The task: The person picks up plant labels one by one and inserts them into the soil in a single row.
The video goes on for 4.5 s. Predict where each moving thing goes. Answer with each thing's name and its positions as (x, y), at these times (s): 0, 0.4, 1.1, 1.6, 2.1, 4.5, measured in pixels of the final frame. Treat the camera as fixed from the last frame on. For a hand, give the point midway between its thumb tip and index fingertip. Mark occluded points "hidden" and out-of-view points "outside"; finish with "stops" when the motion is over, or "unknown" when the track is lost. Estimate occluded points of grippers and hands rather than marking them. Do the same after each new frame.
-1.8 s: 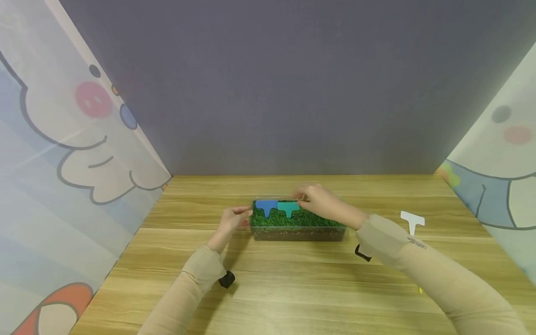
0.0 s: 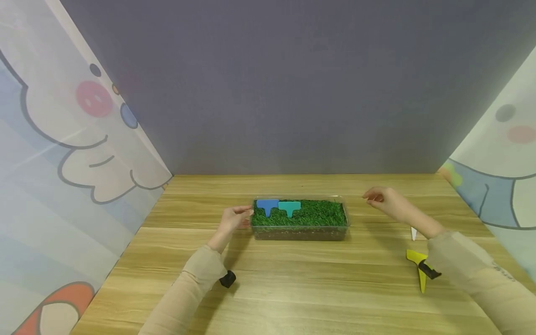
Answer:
white T-shaped plant label: (414, 232) (414, 232) (414, 232) (415, 222) (413, 220) hidden
right hand: (370, 202) (386, 202) (409, 212) (418, 218) (419, 220) unknown

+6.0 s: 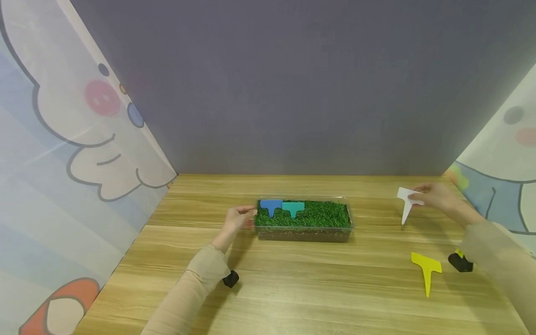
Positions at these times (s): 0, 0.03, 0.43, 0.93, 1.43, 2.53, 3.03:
white T-shaped plant label: (410, 199) (409, 198) (401, 191) (391, 187) (378, 184) (348, 186) (335, 189)
right hand: (417, 196) (416, 196) (409, 189) (399, 183) (385, 180) (352, 183) (340, 187)

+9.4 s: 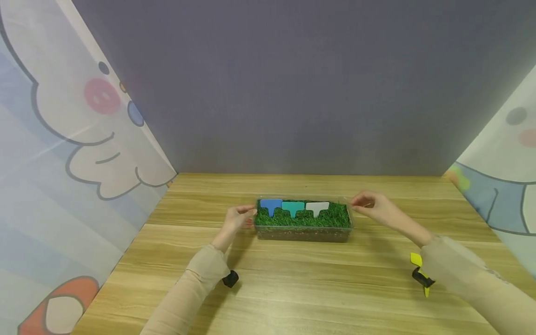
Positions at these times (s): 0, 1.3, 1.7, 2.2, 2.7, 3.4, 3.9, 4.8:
right hand: (356, 209) (398, 239) (412, 253) (422, 266) (424, 270) stops

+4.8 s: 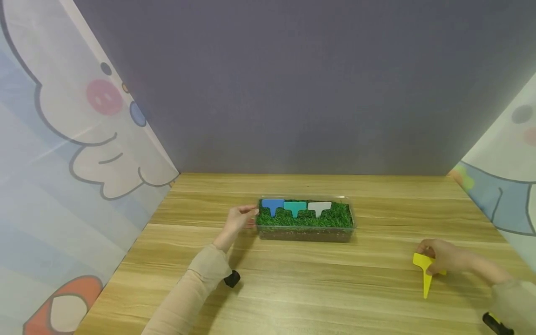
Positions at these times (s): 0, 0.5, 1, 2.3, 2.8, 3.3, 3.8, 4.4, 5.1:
yellow T-shaped plant label: (427, 268) (424, 261) (420, 246) (392, 211) (374, 201) (360, 198) (350, 199) (345, 202) (343, 205)
right hand: (431, 270) (428, 255) (427, 242) (400, 208) (380, 198) (364, 195) (354, 197) (348, 200) (347, 203)

